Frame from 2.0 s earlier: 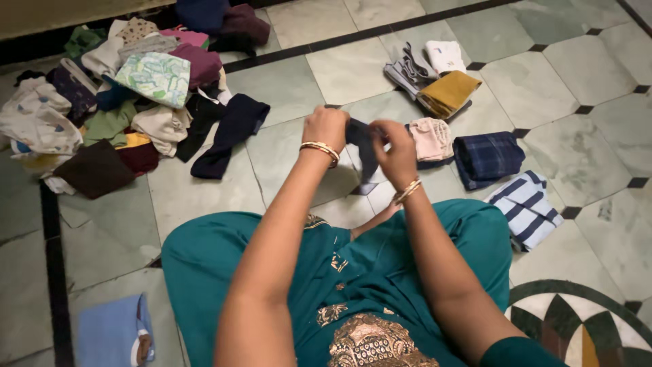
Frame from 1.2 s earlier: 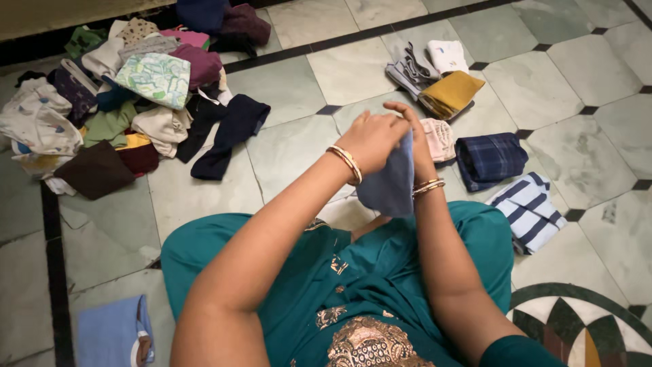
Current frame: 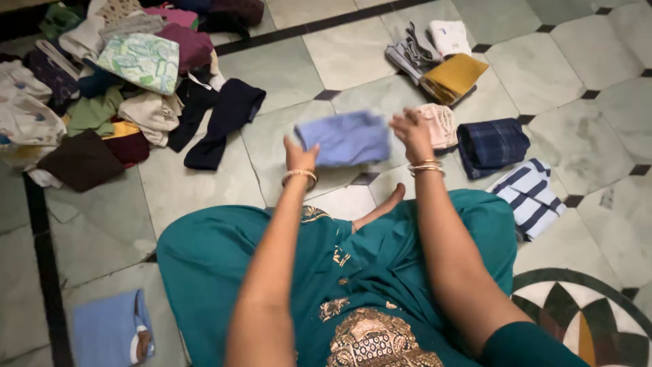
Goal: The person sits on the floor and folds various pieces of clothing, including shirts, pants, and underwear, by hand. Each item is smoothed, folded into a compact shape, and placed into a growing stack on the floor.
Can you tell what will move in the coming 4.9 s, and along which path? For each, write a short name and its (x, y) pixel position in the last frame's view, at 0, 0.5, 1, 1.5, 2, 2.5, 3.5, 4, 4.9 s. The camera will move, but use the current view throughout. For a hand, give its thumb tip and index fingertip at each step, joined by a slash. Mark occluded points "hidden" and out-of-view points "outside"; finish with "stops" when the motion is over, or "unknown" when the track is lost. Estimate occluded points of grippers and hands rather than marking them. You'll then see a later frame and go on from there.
small periwinkle blue garment: (344, 140) (327, 163) (331, 162) (330, 162) (327, 164) (325, 166) (318, 169) (316, 167) (322, 163)
left hand: (320, 142)/(285, 129) (307, 175)/(287, 175) (300, 189)/(293, 184) (300, 188)/(301, 186) (294, 166)/(293, 172) (296, 173)/(289, 174) (302, 179)/(278, 180) (298, 160)/(289, 155) (338, 188)/(328, 167)
right hand: (394, 124)/(401, 109) (336, 149)/(329, 145) (311, 185)/(307, 171) (309, 181)/(303, 170) (306, 181)/(307, 171) (303, 189)/(298, 179) (310, 179)/(322, 158) (353, 147)/(337, 159) (320, 178)/(325, 157)

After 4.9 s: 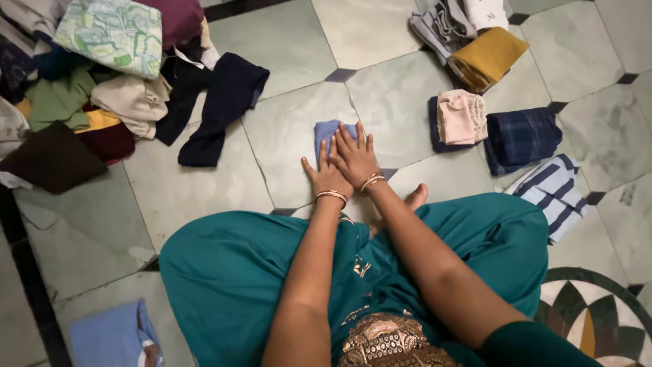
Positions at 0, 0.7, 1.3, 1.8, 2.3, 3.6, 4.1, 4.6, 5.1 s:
small periwinkle blue garment: (334, 138) (334, 144) (342, 155) (467, 108) (462, 116) (474, 113) (480, 106) (475, 112) (475, 112)
left hand: (353, 169)/(341, 143) (326, 159)/(307, 154) (334, 167)/(335, 147) (343, 163)/(340, 157) (344, 161)/(336, 152) (339, 179)/(342, 169) (345, 169)/(345, 162) (334, 172)/(331, 168) (147, 109)/(127, 94)
right hand: (332, 157)/(337, 131) (349, 139)/(362, 134) (354, 147)/(348, 151) (472, 101)/(482, 87) (478, 107)/(489, 104) (433, 131)/(458, 97) (441, 112)/(460, 80) (367, 177)/(365, 160) (358, 172)/(356, 156)

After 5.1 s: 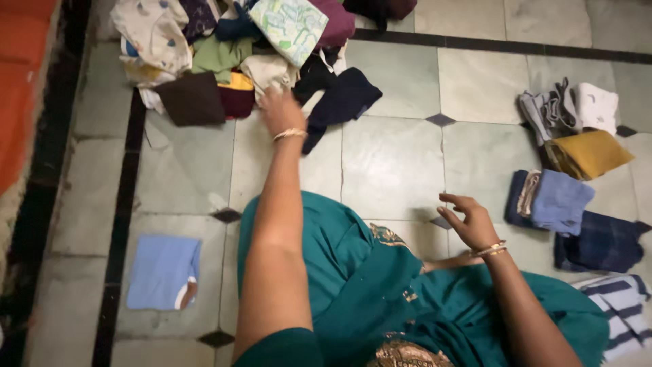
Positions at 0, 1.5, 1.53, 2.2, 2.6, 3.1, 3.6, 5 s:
cream underwear: (268, 74) (281, 84) (281, 85) (314, 86) (455, 178) (436, 202) (453, 216) (476, 204)
left hand: (290, 95)/(282, 78) (260, 74)/(262, 65) (261, 72)/(262, 65) (318, 77)/(313, 70) (435, 159)/(432, 153) (429, 189)/(436, 186) (423, 199)/(429, 197) (469, 205)/(480, 196)
right hand: (441, 211)/(442, 196) (440, 217)/(439, 197) (440, 218)/(438, 197) (439, 219)/(439, 192) (493, 204)/(479, 190) (464, 222)/(455, 204) (506, 229)/(501, 193) (471, 217)/(526, 177)

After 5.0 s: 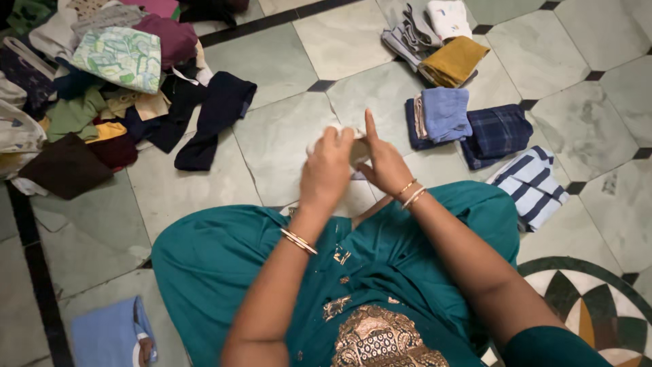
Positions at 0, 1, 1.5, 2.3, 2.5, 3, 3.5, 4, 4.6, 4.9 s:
cream underwear: (356, 151) (339, 146) (291, 170) (329, 169) (328, 169) (322, 170) (329, 139) (333, 151) stops
left hand: (342, 154)/(347, 142) (309, 158)/(306, 153) (286, 162)/(288, 155) (323, 168)/(326, 159) (311, 167)/(314, 158) (279, 170)/(280, 166) (290, 148)/(292, 141) (306, 174)/(306, 172) (333, 155)/(327, 137) (335, 158)/(325, 135)
right hand: (358, 164)/(374, 111) (378, 148)/(376, 124) (374, 157)/(375, 147) (334, 182)/(342, 162) (345, 167)/(347, 158) (371, 168)/(362, 164) (373, 131)/(375, 123) (365, 164)/(365, 159) (330, 153)/(331, 140) (329, 154)/(336, 133)

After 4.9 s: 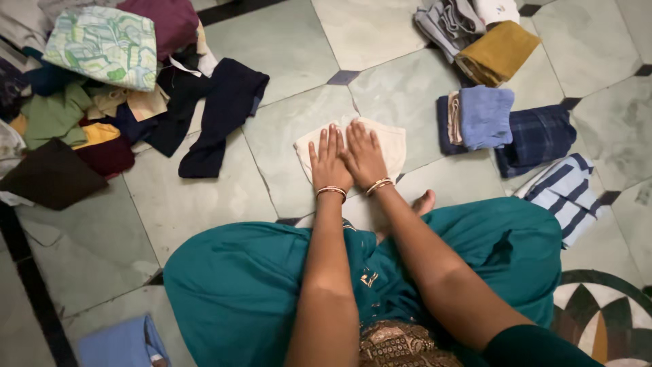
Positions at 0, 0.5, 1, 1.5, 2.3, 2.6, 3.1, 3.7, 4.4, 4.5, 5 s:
cream underwear: (349, 149) (344, 158) (339, 159) (342, 149) (334, 152) (321, 161) (322, 164) (321, 168) (337, 189) (340, 186) (353, 200)
left hand: (348, 156)/(337, 129) (325, 155)/(301, 136) (286, 163)/(266, 160) (317, 180)/(306, 189) (334, 169)/(324, 165) (331, 169)/(322, 156) (339, 175)/(330, 155) (331, 172)/(331, 157) (317, 171)/(306, 164) (315, 169)/(307, 159) (362, 196)/(347, 184)
right hand: (342, 153)/(349, 127) (364, 143)/(385, 121) (409, 136)/(409, 138) (384, 165)/(390, 169) (358, 163)/(363, 146) (344, 170)/(345, 155) (347, 166)/(348, 151) (344, 172)/(344, 158) (350, 169)/(350, 155) (359, 162)/(357, 153) (358, 185)/(349, 176)

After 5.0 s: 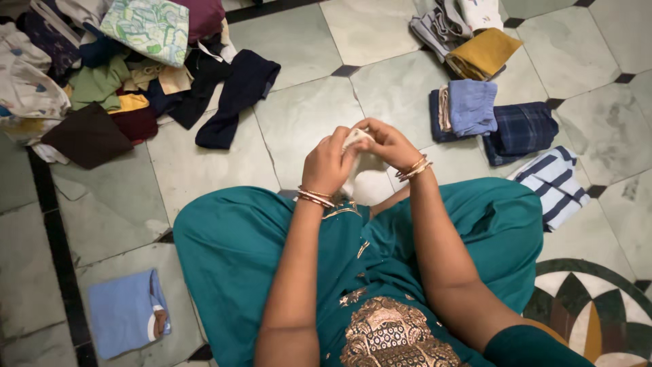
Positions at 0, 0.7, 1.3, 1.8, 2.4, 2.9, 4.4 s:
cream underwear: (356, 145) (338, 135) (334, 138) (325, 126) (334, 126) (333, 130) (333, 146)
left hand: (363, 143)/(352, 136) (326, 149)/(312, 153) (318, 155)/(301, 154) (327, 132)/(309, 119) (344, 150)/(345, 138) (362, 172)/(347, 145) (325, 160)/(320, 151)
right hand: (360, 143)/(353, 137) (357, 130)/(354, 127) (333, 139)/(335, 117) (351, 114)/(333, 120) (355, 136)/(360, 134) (327, 139)/(324, 117) (342, 157)/(355, 144)

